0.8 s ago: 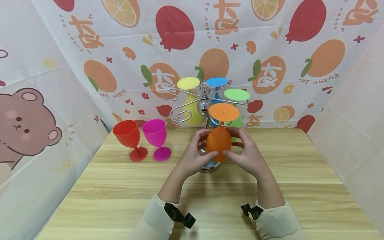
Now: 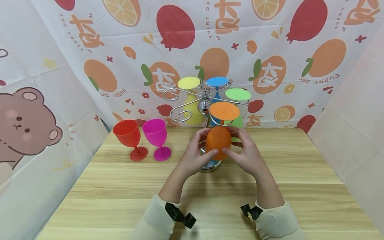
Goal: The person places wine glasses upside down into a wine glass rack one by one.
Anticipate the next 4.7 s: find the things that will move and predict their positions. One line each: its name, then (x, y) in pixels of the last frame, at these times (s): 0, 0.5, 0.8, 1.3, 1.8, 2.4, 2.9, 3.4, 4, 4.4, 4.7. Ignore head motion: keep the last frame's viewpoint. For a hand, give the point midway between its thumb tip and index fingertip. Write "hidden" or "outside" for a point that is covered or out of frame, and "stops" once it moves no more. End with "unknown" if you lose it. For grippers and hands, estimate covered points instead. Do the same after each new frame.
left hand: (203, 140) (204, 140) (204, 140) (204, 140) (204, 140) (204, 139) (190, 131) (194, 133) (196, 137) (197, 138) (199, 140)
right hand: (214, 139) (215, 139) (215, 139) (215, 138) (215, 138) (214, 137) (218, 133) (219, 121) (215, 118) (219, 119) (226, 118)

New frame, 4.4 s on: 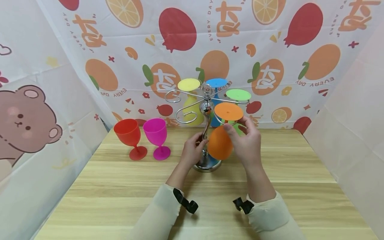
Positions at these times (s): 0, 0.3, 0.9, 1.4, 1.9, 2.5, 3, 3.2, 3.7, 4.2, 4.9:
orange plastic wine glass: (223, 133) (228, 134) (235, 129) (237, 124) stops
left hand: (197, 138) (199, 140) (203, 140) (204, 140) (204, 141) (203, 141) (195, 145) (185, 147) (156, 127) (155, 121) (156, 124)
right hand: (220, 119) (226, 119) (239, 115) (244, 109) (239, 112) (230, 116) stops

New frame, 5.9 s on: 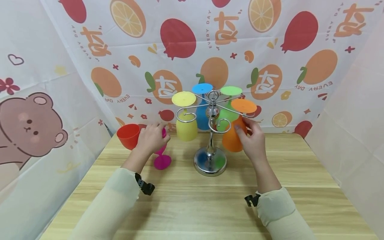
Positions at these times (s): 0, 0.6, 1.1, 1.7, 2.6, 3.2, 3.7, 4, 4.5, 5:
magenta plastic wine glass: (162, 145) (169, 163) (187, 167) (205, 161) (208, 155) (209, 154) (211, 152) (216, 150) (218, 150) (219, 149)
left hand: (155, 131) (166, 144) (178, 147) (190, 143) (192, 141) (193, 142) (194, 141) (194, 140) (197, 143) (203, 148)
right hand: (229, 121) (230, 122) (233, 125) (237, 134) (210, 154) (200, 158) (202, 156) (206, 153) (209, 151) (210, 151)

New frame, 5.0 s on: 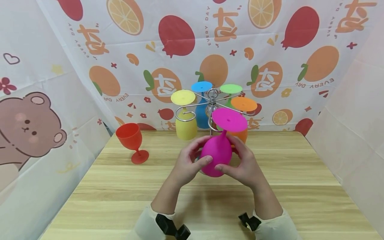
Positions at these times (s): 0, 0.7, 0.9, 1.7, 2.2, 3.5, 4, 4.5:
magenta plastic wine glass: (218, 149) (225, 147) (226, 145) (225, 142) (223, 139) (214, 139) (211, 141) (211, 142)
right hand: (210, 150) (219, 146) (220, 145) (222, 142) (219, 141) (210, 144) (208, 146) (207, 147)

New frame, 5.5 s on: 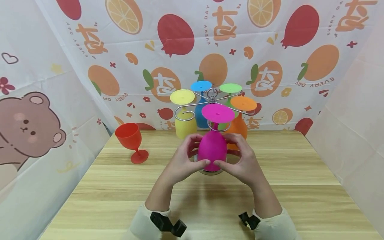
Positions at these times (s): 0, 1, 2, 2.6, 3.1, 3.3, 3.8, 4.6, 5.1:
left hand: (197, 149) (202, 149) stops

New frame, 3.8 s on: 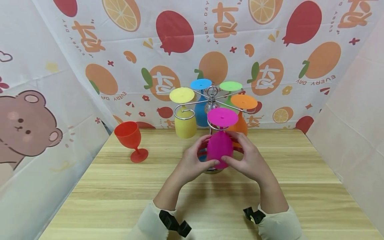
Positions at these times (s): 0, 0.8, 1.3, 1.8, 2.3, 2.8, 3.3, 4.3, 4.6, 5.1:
left hand: (206, 149) (205, 148) (206, 148) (205, 149) (206, 150) (204, 148) (200, 147) (142, 132) (130, 127) (129, 127)

